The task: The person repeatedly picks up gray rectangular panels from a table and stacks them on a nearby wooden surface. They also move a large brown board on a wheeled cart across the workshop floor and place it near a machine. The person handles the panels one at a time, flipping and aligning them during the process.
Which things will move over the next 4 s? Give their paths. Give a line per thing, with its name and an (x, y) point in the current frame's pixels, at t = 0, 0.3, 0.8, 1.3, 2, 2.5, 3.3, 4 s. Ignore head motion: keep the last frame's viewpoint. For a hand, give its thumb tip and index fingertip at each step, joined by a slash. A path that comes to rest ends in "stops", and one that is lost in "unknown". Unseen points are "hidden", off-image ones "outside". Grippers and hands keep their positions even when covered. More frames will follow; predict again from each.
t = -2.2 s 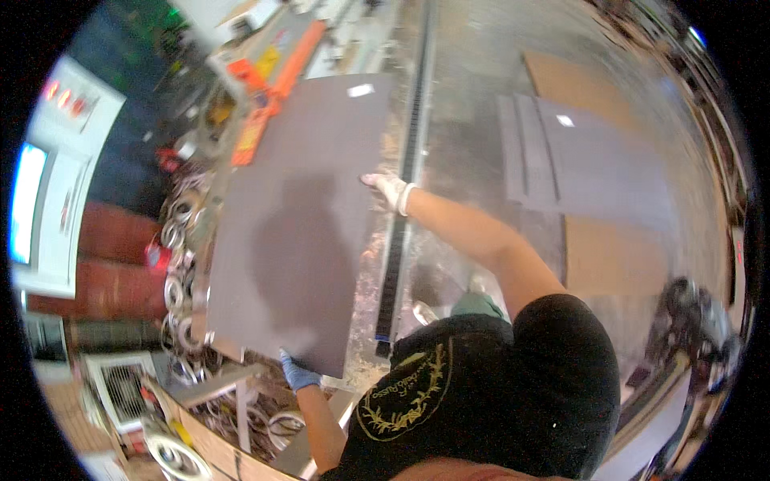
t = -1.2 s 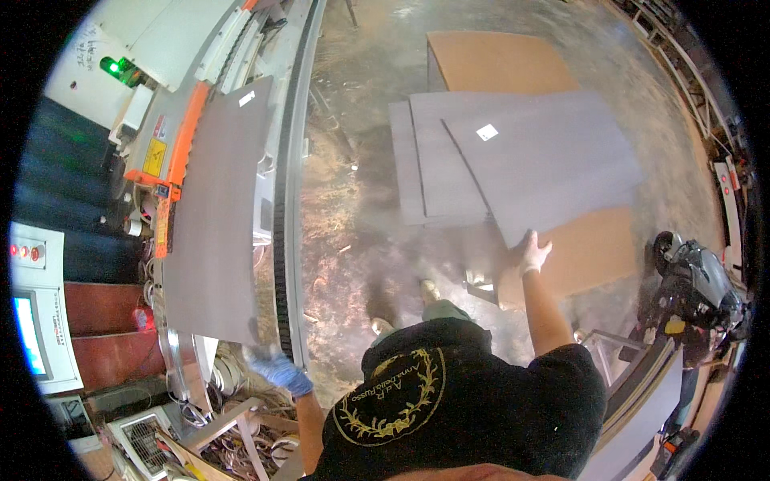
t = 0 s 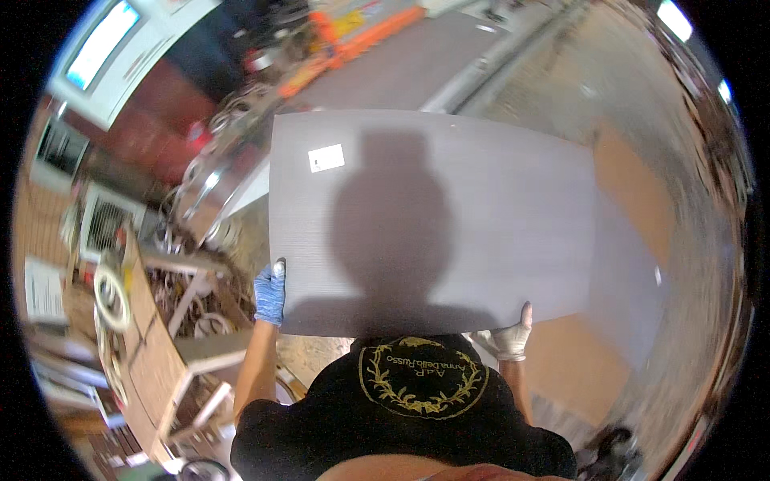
gray rectangular panel: (433, 222) (282, 250) (242, 234) (252, 202) (262, 186) (259, 182) (274, 178) (315, 146)
left hand: (286, 264)/(290, 265) (231, 326)/(242, 322) (226, 321)/(231, 320) (221, 293)/(227, 289) (225, 281)/(237, 281) (227, 284)/(234, 283) (233, 274)/(246, 272) (247, 238)/(259, 234)
right hand: (529, 306)/(512, 290) (440, 249)/(427, 242) (353, 199)/(348, 200) (326, 201)/(322, 208) (339, 183)/(334, 193) (326, 180)/(324, 189) (339, 171)/(342, 184) (425, 171)/(430, 164)

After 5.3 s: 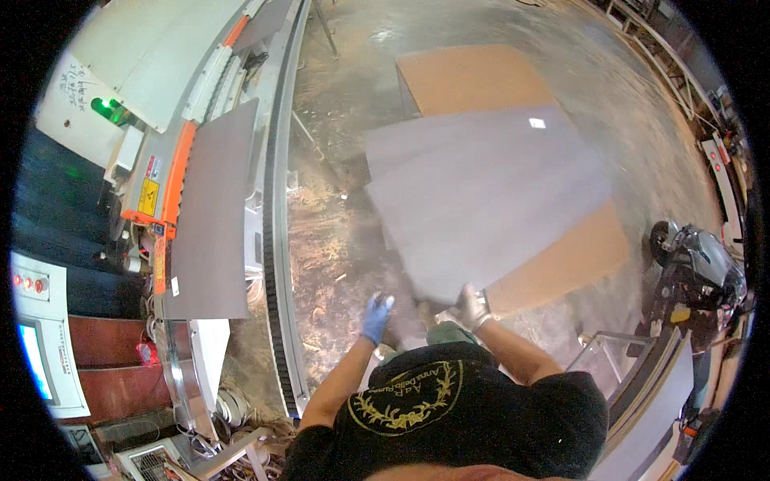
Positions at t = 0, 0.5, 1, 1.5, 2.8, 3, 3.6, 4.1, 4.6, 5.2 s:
gray rectangular panel: (487, 204) (407, 249) (272, 358) (225, 414) (190, 399) (189, 397) (180, 387) (190, 351) (156, 256) (156, 256)
gray rectangular panel: (391, 150) (391, 150) (391, 150) (391, 150) (391, 150) (391, 150) (391, 150) (391, 150) (469, 176) (461, 220)
left hand: (391, 298)/(385, 292) (331, 307)/(326, 304) (273, 446)/(275, 442) outside/(296, 477) (257, 466)/(262, 456) (257, 464)/(262, 454) (254, 458)/(260, 446) (237, 428)/(244, 417) (247, 427)/(247, 421) (412, 297)/(405, 302)
right hand: (467, 282)/(456, 287) (548, 261)/(532, 255) (397, 274)/(385, 268) (270, 321)/(269, 318) (251, 343)/(258, 344) (253, 342)/(256, 343) (244, 333)/(250, 331) (254, 277)/(258, 271) (395, 229)/(391, 233) (442, 332)/(435, 333)

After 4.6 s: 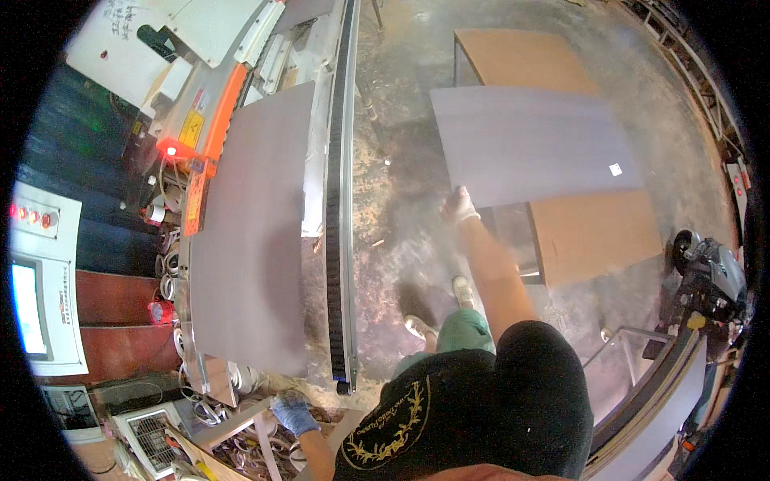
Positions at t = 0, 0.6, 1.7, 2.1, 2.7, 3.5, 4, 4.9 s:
gray rectangular panel: (535, 144) (535, 182) (301, 400) (259, 431) (227, 388) (221, 369) (214, 354) (223, 327)
left hand: (276, 399)/(275, 392) (472, 260)/(459, 267) (314, 474)/(313, 463) outside/(322, 475) (287, 466)/(289, 453) (295, 459)/(299, 448) (293, 450)/(296, 439) (284, 437)/(297, 425)
right hand: (455, 191)/(447, 196) (503, 296)/(490, 299) (431, 259)/(413, 256) (326, 312)/(316, 303) (294, 295)/(291, 300) (292, 292)/(296, 296) (286, 280)/(290, 284) (290, 258)/(302, 262)

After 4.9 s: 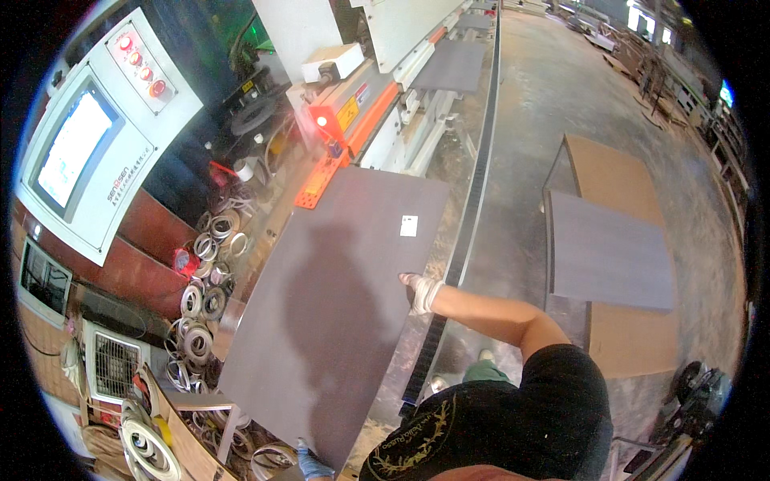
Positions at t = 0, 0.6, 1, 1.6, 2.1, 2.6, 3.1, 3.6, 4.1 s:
gray rectangular panel: (337, 307) (354, 277) (435, 174) stops
gray rectangular panel: (610, 253) (610, 253) (610, 253) (616, 259) (605, 278) (519, 286) (410, 391) (333, 375) (324, 347)
left hand: (299, 438)/(314, 430) (307, 402)/(323, 393) (303, 394)/(306, 388) (353, 371)/(328, 366) (533, 315)/(525, 309) (464, 328)/(442, 317) (344, 475)/(332, 463) (304, 452)/(309, 441) (286, 430)/(292, 421)
right hand: (397, 276)/(399, 284) (419, 236)/(415, 239) (535, 287)/(527, 292) (564, 304)/(560, 306) (563, 345)/(547, 344) (599, 336)/(586, 328) (494, 324)/(472, 332) (404, 321)/(393, 324) (389, 310)/(385, 313)

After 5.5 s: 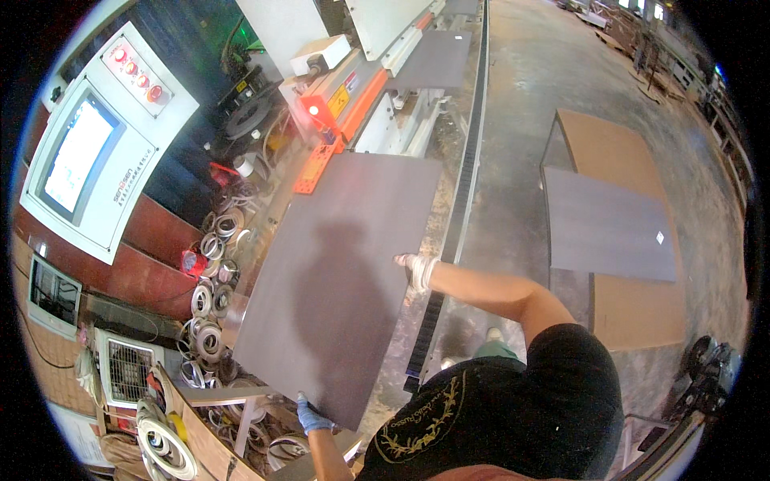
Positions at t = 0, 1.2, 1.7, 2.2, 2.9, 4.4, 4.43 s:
gray rectangular panel: (337, 277) (415, 148) stops
gray rectangular panel: (610, 228) (625, 230) (619, 242) (480, 269) (349, 351) (341, 288) (338, 288)
left hand: (300, 390)/(314, 382) (431, 286)/(415, 274) (546, 266)/(540, 265) (385, 342)/(384, 331) (323, 467)/(325, 452) (297, 403)/(309, 393) (297, 402)/(310, 393)
right hand: (393, 259)/(398, 267) (564, 272)/(556, 274) (590, 312)/(571, 313) (593, 293)/(577, 288) (419, 287)/(410, 280) (396, 259)/(397, 263) (396, 257)/(397, 263)

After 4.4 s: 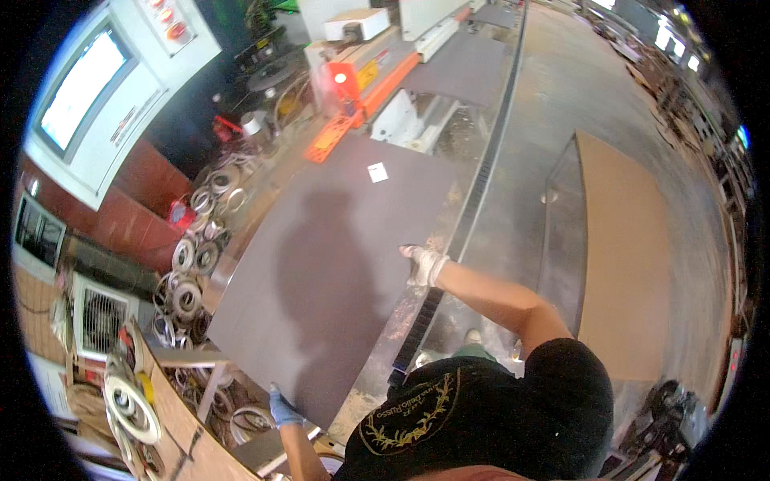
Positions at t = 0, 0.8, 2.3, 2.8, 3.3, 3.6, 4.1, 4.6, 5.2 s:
gray rectangular panel: (331, 267) (333, 263) (400, 113) stops
wheeled cart with brown board top: (623, 255) (623, 255) (622, 253) (625, 213) (616, 173) (610, 147) (602, 119) (596, 92) (589, 69)
left hand: (273, 381)/(287, 372) (277, 372)/(293, 365) (538, 238)/(524, 213) (570, 220)/(570, 198) (596, 217)/(596, 196) (588, 188)/(588, 169) (582, 138)/(582, 125) (573, 99)/(572, 90) (569, 69)/(568, 62)
right hand: (399, 247)/(398, 252) (403, 235)/(407, 245) (578, 341)/(567, 332) (572, 272)/(572, 271) (638, 233)/(645, 238) (651, 203)/(660, 206) (641, 160)/(651, 166) (631, 124)/(637, 128) (619, 92)/(624, 94)

